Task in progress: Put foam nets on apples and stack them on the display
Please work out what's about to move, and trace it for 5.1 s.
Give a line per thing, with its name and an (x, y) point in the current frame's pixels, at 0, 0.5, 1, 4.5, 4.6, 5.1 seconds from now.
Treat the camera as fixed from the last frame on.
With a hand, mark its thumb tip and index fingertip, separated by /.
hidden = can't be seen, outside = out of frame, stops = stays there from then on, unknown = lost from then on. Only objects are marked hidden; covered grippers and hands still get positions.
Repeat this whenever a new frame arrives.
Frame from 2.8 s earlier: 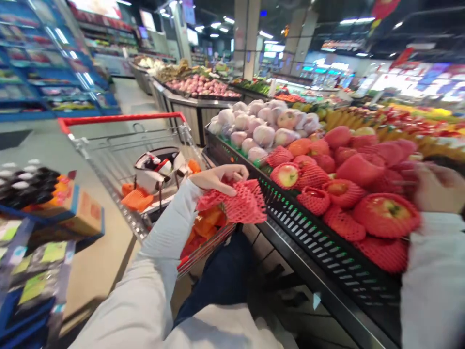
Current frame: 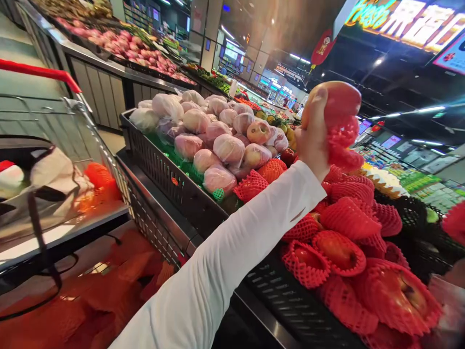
red apple: hidden (331, 107) (391, 138) (460, 253) (455, 250) (440, 251)
red foam net: hidden hidden (414, 232) (460, 255) (453, 251) (433, 249)
bunch of red foam nets: hidden (344, 143) (345, 193) hidden (401, 249) (393, 242)

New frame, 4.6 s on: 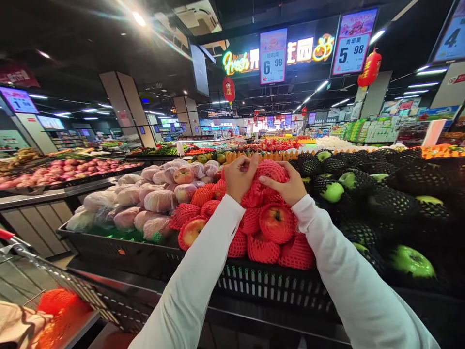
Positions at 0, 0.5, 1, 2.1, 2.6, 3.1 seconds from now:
red apple: (271, 178) (258, 184) (272, 170) (254, 186) (288, 172) (287, 172)
red foam net: (271, 179) (256, 186) (272, 170) (254, 186) (288, 172) (287, 172)
bunch of red foam nets: (251, 195) (237, 195) hidden hidden hidden hidden
left hand: (261, 157)/(258, 170) (254, 161)/(246, 160) (277, 188)/(270, 154) (237, 170)/(218, 173) (248, 205)/(238, 196) (254, 209)/(243, 204)
right hand: (259, 180)/(271, 165) (257, 192)/(260, 170) (285, 156)/(276, 155) (251, 201)/(251, 172) (280, 170)/(301, 164) (277, 172)/(297, 163)

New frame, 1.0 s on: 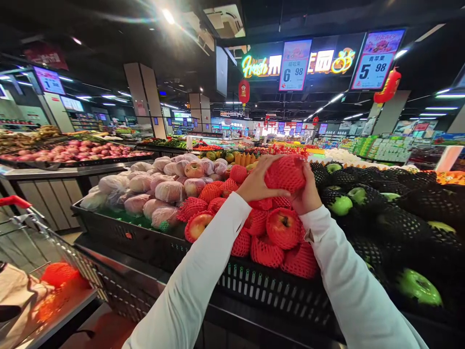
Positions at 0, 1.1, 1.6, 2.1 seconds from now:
red apple: (286, 175) (265, 189) (299, 179) (297, 180)
red foam net: (286, 175) (265, 189) (299, 179) (297, 180)
left hand: (289, 193)/(285, 159) (248, 172)/(228, 171) (255, 206)/(246, 197) (260, 211)/(249, 206)
right hand: (301, 164)/(291, 162) (260, 203)/(263, 175) (291, 177)/(312, 173) (288, 178)/(309, 172)

